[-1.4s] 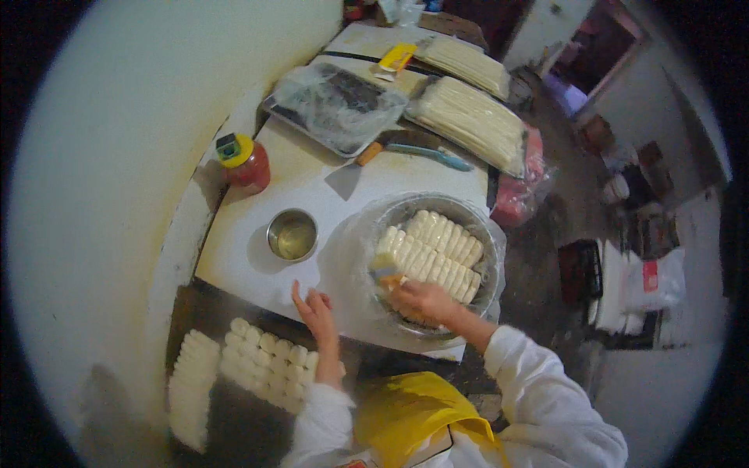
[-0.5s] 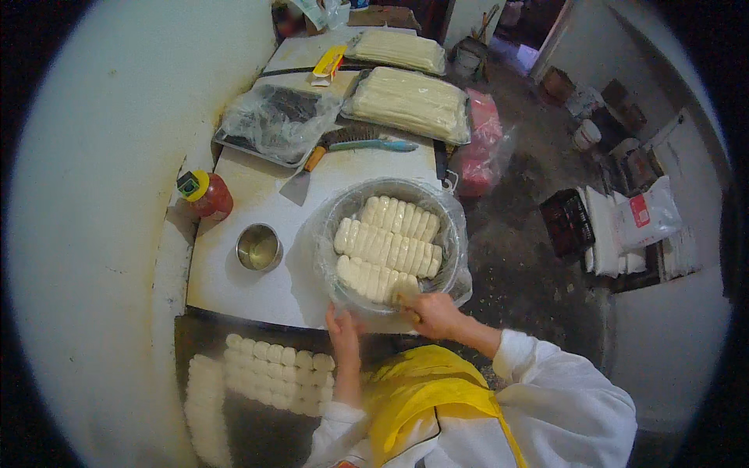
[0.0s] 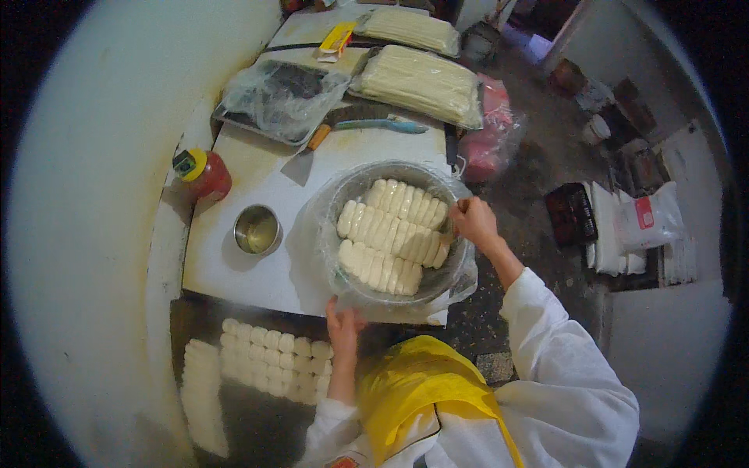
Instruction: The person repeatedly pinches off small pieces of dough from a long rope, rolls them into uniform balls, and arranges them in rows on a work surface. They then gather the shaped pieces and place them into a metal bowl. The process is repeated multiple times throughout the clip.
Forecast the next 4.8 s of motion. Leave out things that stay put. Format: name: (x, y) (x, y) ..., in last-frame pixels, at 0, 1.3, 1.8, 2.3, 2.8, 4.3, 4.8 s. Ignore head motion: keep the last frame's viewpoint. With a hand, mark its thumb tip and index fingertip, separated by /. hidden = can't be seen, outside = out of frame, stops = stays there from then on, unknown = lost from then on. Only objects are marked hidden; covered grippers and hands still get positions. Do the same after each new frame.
pastry brush with wooden handle: (449, 229) (402, 258) (440, 260) (435, 251) (361, 231) (254, 237) (250, 235)
left hand: (347, 309)/(334, 296) (362, 293)/(356, 291) (364, 293)/(359, 294) (357, 292)/(353, 292) (357, 291)/(350, 289) (273, 400)/(265, 400) (239, 353)/(233, 355)
right hand: (455, 204)/(460, 212) (414, 233)/(413, 239) (449, 259)/(444, 259) (415, 249)/(419, 255) (378, 253)/(363, 246) (283, 245)/(266, 237) (238, 328)/(236, 322)

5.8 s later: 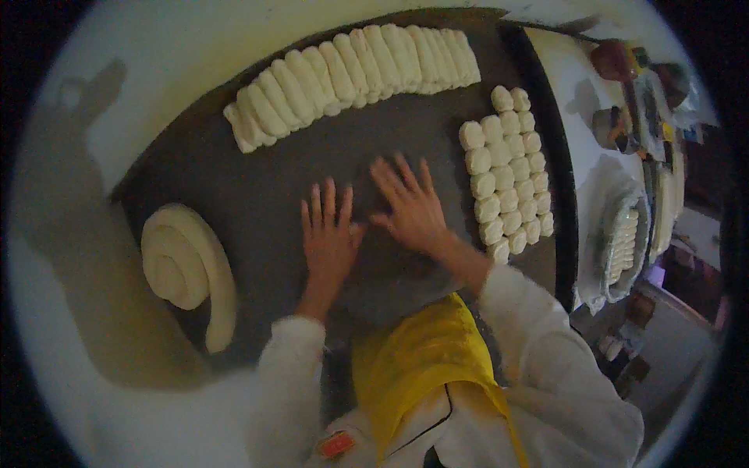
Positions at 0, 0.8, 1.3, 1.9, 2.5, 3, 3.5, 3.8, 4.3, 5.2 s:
small dough piece: (359, 221) (374, 230) (382, 234) stops
small dough piece: (436, 177) (390, 225) (395, 227) stops
small dough piece: (472, 136) (472, 136) (476, 137) (326, 288) (344, 265) (362, 232) (368, 238) stops
small dough piece: (477, 161) (477, 161) hidden hidden (439, 241) (403, 214) (406, 218) stops
small dough piece: hidden hidden hidden (483, 184) (483, 184) (483, 184) (483, 184) (467, 199) (300, 277) (338, 272)
small dough piece: hidden hidden hidden hidden (487, 208) (487, 208) (487, 209) (476, 209) (452, 209) (435, 234)
left hand: (361, 218)/(342, 185) (375, 241)/(361, 226) (474, 149)/(463, 137) (334, 273)/(321, 270) (353, 269)/(332, 246) (368, 237)/(341, 225) (445, 202)/(426, 182) (465, 208)/(457, 189) (304, 257)/(306, 265) (333, 269)/(314, 249)
right hand: (377, 213)/(376, 166) (393, 238)/(393, 216) (472, 165)/(475, 151) (428, 246)/(433, 224) (443, 241)/(437, 219) (410, 225)/(413, 200) (467, 211)/(473, 195) (474, 217)/(480, 202) (437, 194)/(437, 208) (440, 236)/(433, 209)

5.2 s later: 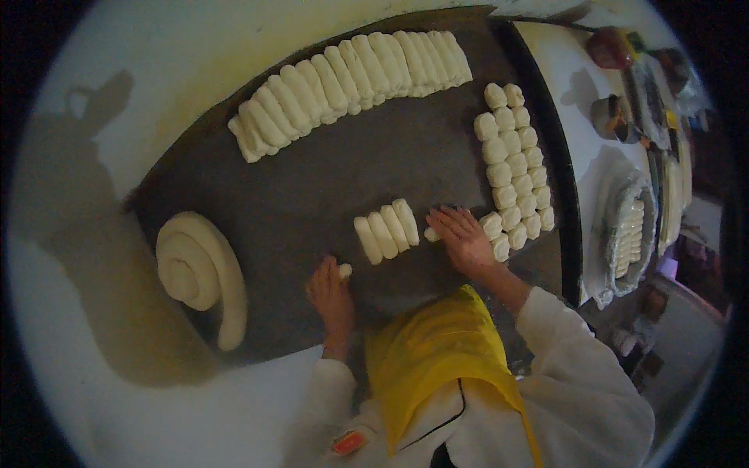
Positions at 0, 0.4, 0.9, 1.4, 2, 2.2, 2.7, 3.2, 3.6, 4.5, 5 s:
small dough piece: (383, 235) (383, 235) (383, 235) (383, 235) (383, 235) (383, 235) (391, 228) (397, 258) (390, 223) hidden hidden
small dough piece: (394, 228) (394, 228) (394, 228) (394, 228) (394, 228) (394, 228) (401, 223) (405, 256) (400, 221) hidden hidden
small dough piece: (367, 240) (367, 240) (367, 240) (367, 240) (367, 240) (367, 240) (381, 232) (389, 262) hidden hidden hidden
small dough piece: (406, 221) (406, 221) (406, 221) (406, 221) (406, 221) (406, 221) (412, 218) (414, 255) hidden hidden hidden
small dough piece: (343, 271) (354, 230) (356, 242) (356, 242) (356, 242) (356, 242) (369, 224) (380, 266) hidden hidden hidden
small dough piece: (434, 233) (415, 214) (417, 215) (417, 215) (417, 215) (417, 215) (419, 210) (422, 254) hidden hidden hidden
small dough piece: (495, 96) (495, 96) (499, 93) (296, 251) (323, 268) (330, 272) (349, 272) (372, 271) hidden hidden hidden
small dough piece: (514, 95) (514, 95) (504, 94) (486, 138) (456, 203) (444, 227) hidden hidden hidden hidden hidden
left hand: (339, 270)/(320, 250) (355, 227)/(338, 217) (495, 98)/(481, 92) (302, 231)/(313, 246) (316, 244)/(288, 225) (333, 272)/(315, 254) (362, 224)/(350, 205) (387, 283)/(384, 246) (377, 234)/(367, 207) (627, 247)/(645, 220) (607, 229)/(622, 199)
right hand: (441, 234)/(433, 208) (418, 213)/(420, 193) (496, 95)/(498, 88) (469, 148)/(470, 161) (425, 183)/(426, 150) (449, 230)/(446, 209) (406, 215)/(406, 193) (418, 275)/(396, 249) (410, 229)/(404, 202) (634, 227)/(641, 206) (620, 216)/(631, 193)

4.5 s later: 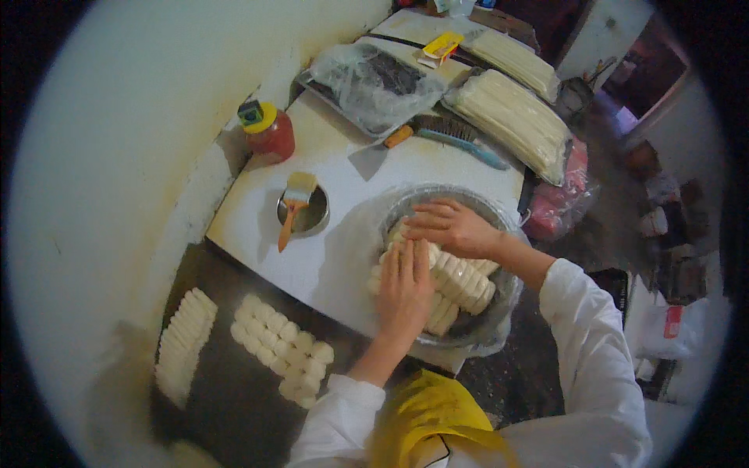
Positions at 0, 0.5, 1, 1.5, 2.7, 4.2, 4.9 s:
small dough piece: hidden hidden hidden hidden (276, 409) hidden (252, 411)
small dough piece: (242, 327) (242, 327) (242, 327) (242, 327) (242, 327) (249, 320) (260, 443)
small dough piece: (255, 340) (255, 340) (255, 340) (255, 340) (255, 340) hidden (279, 403)
left hand: (437, 290)/(422, 246) (424, 280)/(405, 240) (432, 265)/(424, 226) (403, 326)/(391, 292) (256, 409)/(262, 415) (259, 320)/(250, 319) (271, 439)/(257, 434)
right hand: (443, 250)/(409, 235) (422, 254)/(410, 221) (429, 222)/(432, 209) (474, 240)/(476, 211) (275, 399)/(283, 398) (269, 335)/(259, 323) (288, 409)/(280, 395)

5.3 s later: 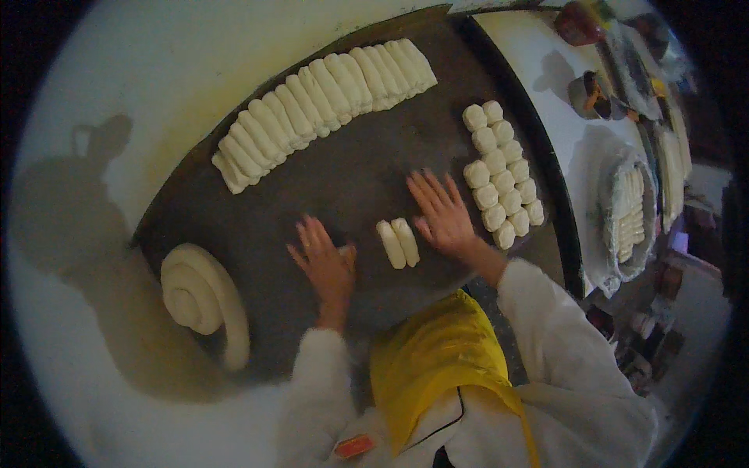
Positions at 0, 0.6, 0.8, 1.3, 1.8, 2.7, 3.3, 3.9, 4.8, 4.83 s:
small dough piece: (344, 252) (373, 245) (379, 251) stops
small dough piece: (435, 238) (405, 229) (407, 230) (411, 235) stops
small dough piece: (476, 174) (476, 174) (476, 174) (383, 243) (353, 298) (375, 252) (369, 256) stops
small dough piece: (486, 198) (486, 198) (483, 195) (474, 207) (455, 215) (422, 229) stops
small dough piece: hidden hidden hidden hidden (492, 216) (492, 216) (385, 268) (313, 258) (357, 261) (357, 261)
small dough piece: hidden hidden hidden hidden (503, 235) (503, 235) (481, 239) (424, 183) hidden hidden
left hand: (344, 241)/(318, 218) (373, 243)/(354, 233) (435, 189)/(419, 177) (370, 233)/(364, 211) (352, 288)/(334, 272) (391, 236)/(379, 226) (396, 264)/(390, 251) (310, 246)/(277, 230) (447, 140)/(427, 124) (468, 129)/(445, 110)
right hand: (416, 218)/(412, 180) (403, 242)/(405, 222) (464, 207)/(471, 190) (463, 211)/(462, 202) (431, 244)/(425, 211) (448, 232)/(448, 217) (467, 226)/(467, 235) (407, 167)/(407, 125) (477, 153)/(481, 142) (478, 146)/(483, 135)

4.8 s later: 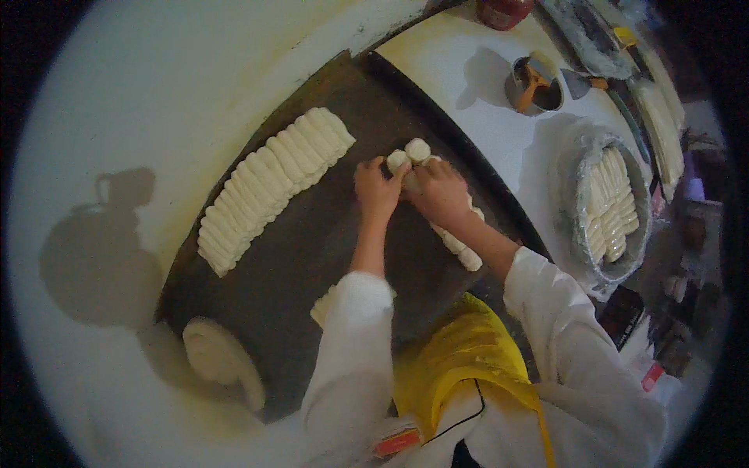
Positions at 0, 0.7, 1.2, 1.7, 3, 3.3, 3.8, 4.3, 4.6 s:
small dough piece: (398, 161) (307, 365) (321, 344) (317, 313) (325, 321) (325, 321) hidden hidden hidden
small dough piece: (411, 181) (407, 233) (403, 267) (382, 261) (387, 269) (387, 269) hidden hidden hidden
small dough piece: hidden (430, 203) (430, 203) (430, 203) (327, 359) (292, 328) (310, 315) (314, 331) (314, 331)
small dough piece: hidden (444, 220) (444, 220) (444, 220) (422, 268) (406, 261) (384, 252) (390, 249) hidden
small dough piece: hidden hidden (456, 238) (456, 238) (456, 238) (456, 238) (456, 238) (456, 229) (386, 307)
left hand: (402, 173)/(376, 161) (310, 357)/(305, 356) (319, 337)/(295, 329) (321, 313)/(307, 308) (328, 356)/(310, 350) (282, 316)/(253, 314) (308, 316)/(303, 310) (457, 227)/(442, 220) (407, 294)/(388, 268)
right hand: (418, 185)/(420, 173) (402, 282)/(407, 268) (406, 262)/(387, 241) (379, 269)/(381, 253) (414, 281)/(406, 257) (376, 223)/(360, 193) (385, 258)/(385, 246) (464, 253)/(469, 235) (458, 250)/(451, 251)

